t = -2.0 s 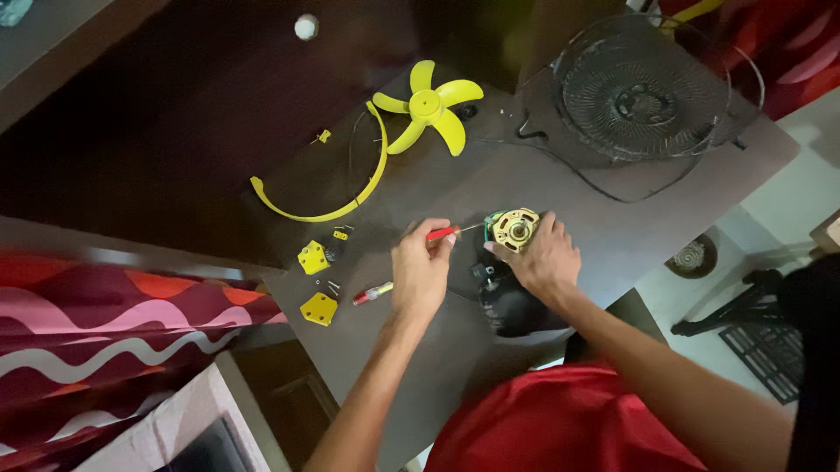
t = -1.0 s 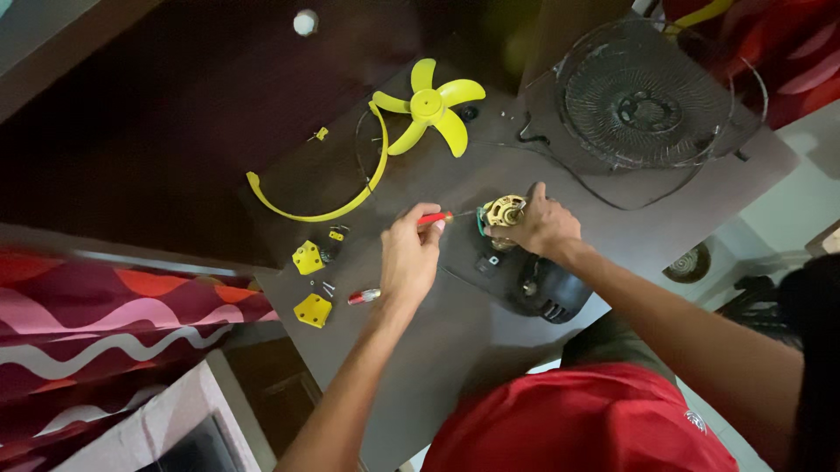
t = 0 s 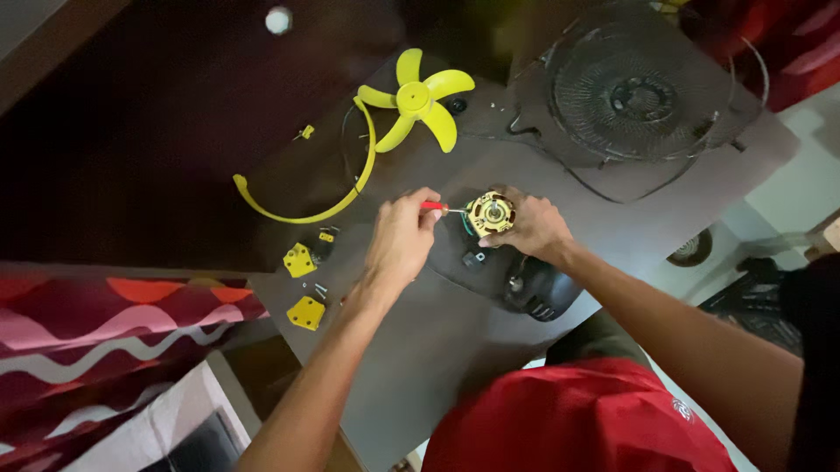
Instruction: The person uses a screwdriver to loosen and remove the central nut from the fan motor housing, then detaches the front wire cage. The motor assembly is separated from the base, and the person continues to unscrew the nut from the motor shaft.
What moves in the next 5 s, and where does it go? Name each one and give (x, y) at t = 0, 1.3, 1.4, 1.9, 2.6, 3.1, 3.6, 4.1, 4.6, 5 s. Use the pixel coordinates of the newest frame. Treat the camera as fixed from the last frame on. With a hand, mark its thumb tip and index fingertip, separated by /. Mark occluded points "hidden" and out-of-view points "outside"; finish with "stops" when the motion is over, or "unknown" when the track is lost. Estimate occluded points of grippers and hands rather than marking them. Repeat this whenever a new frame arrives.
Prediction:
red-handled screwdriver: (437, 206) (452, 219) (453, 219) (458, 216) (469, 212) (475, 209) stops
left hand: (435, 210)/(436, 196) (455, 224)/(452, 214) (455, 225)/(453, 219) (460, 211)/(448, 215) (469, 206)/(454, 205) (474, 208)/(461, 209) (469, 214)/(465, 208) (473, 219)/(464, 214) (477, 217)/(465, 208) (477, 205)/(465, 181)
right hand: (483, 247)/(494, 190) (511, 244)/(479, 193) stops

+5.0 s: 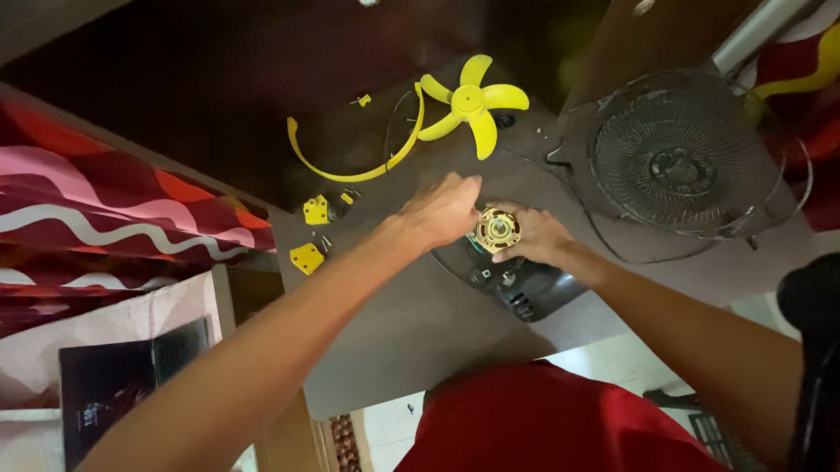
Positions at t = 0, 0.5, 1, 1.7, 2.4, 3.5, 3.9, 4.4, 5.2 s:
left hand: (474, 213)/(473, 188) (457, 208)/(469, 195) (481, 208)/(482, 190) (483, 200)/(472, 181) (489, 194)/(477, 165) (482, 196)/(474, 182) (484, 196)/(474, 184) (484, 197)/(464, 189) (480, 187)/(474, 169)
right hand: (496, 264)/(491, 206) (494, 263)/(494, 205) (494, 261)/(497, 203) (491, 261)/(499, 205) (490, 261)/(505, 207) stops

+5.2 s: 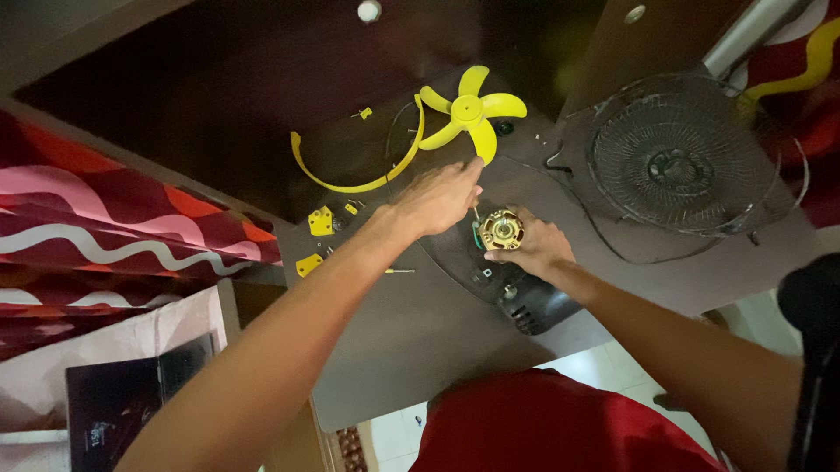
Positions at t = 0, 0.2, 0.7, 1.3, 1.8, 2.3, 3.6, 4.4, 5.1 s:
left hand: (479, 193)/(473, 176) (479, 190)/(472, 175) (477, 196)/(473, 167) (482, 191)/(473, 179) (488, 192)/(468, 205) (475, 194)/(464, 187) (485, 190)/(477, 178) (492, 183)/(477, 160) (482, 206)/(487, 176)

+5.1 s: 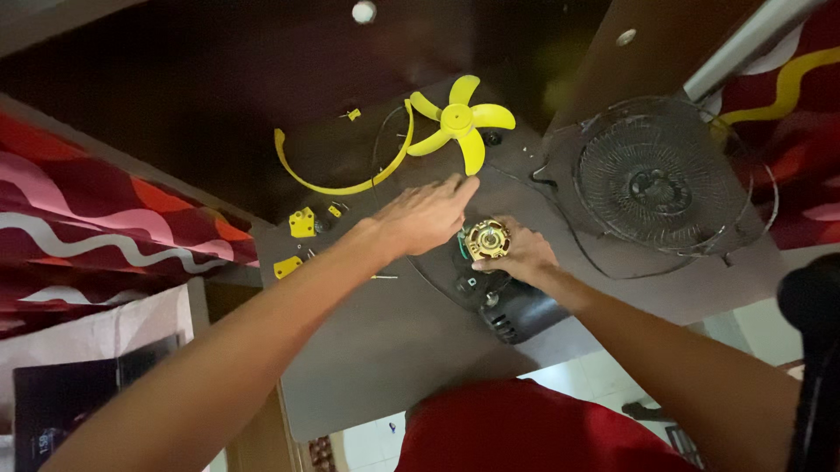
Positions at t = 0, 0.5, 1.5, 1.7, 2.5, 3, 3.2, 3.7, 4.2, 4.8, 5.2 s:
red-handled screwdriver: (462, 227) (466, 222) (459, 213) (460, 214) (462, 214) (458, 209) (458, 206) (459, 209) (461, 218) (461, 227) hidden
left hand: (464, 214)/(471, 184) (474, 207)/(468, 182) (456, 201)/(453, 179) (460, 199)/(462, 178) (458, 207)/(462, 194) (458, 210)/(461, 190) (463, 212)/(465, 187) (463, 211)/(462, 190) (470, 210)/(451, 201) (464, 212)/(473, 179) (475, 207)/(473, 188)

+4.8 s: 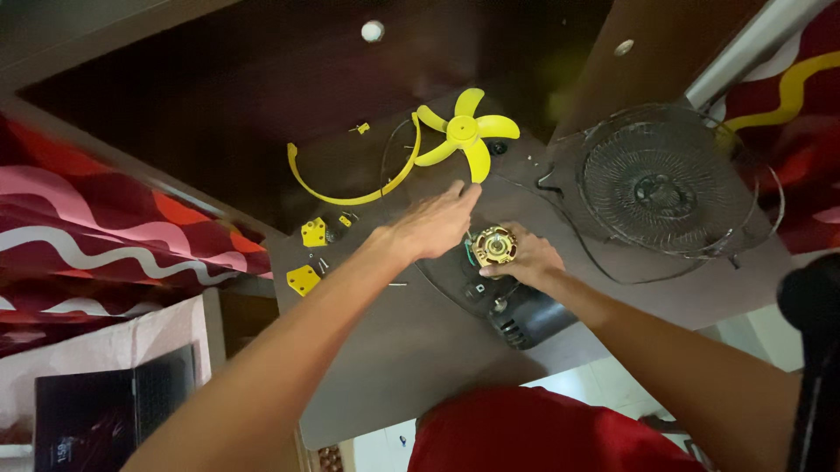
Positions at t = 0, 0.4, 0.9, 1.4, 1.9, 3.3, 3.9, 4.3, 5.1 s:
left hand: (469, 217)/(476, 185) (480, 212)/(477, 193) (470, 221)/(479, 189) (471, 221)/(471, 207) (476, 220)/(473, 196) (475, 211)/(472, 195) (465, 215)/(459, 190) (462, 212)/(451, 197) (463, 220)/(461, 190)

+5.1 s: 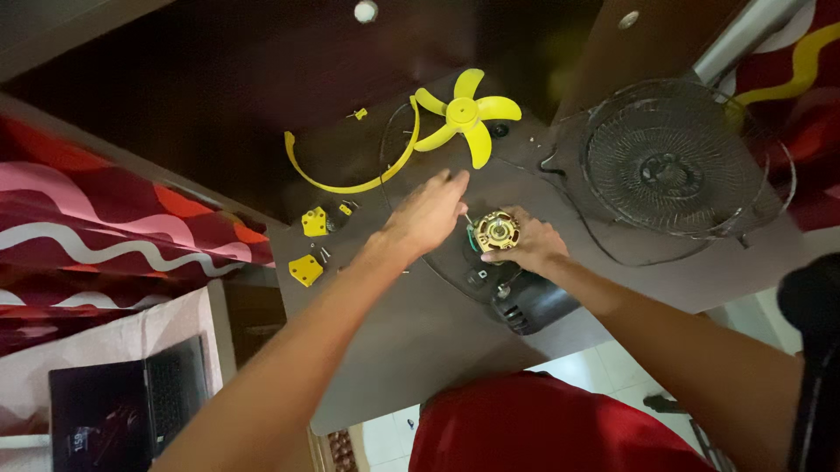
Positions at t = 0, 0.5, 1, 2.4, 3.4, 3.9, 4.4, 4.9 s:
left hand: (463, 206)/(460, 176) (473, 206)/(464, 169) (471, 209)/(477, 186) (479, 194)/(470, 177) (484, 187)/(467, 177) (485, 191)/(482, 170) (486, 196)/(469, 180) (480, 198)/(478, 173)

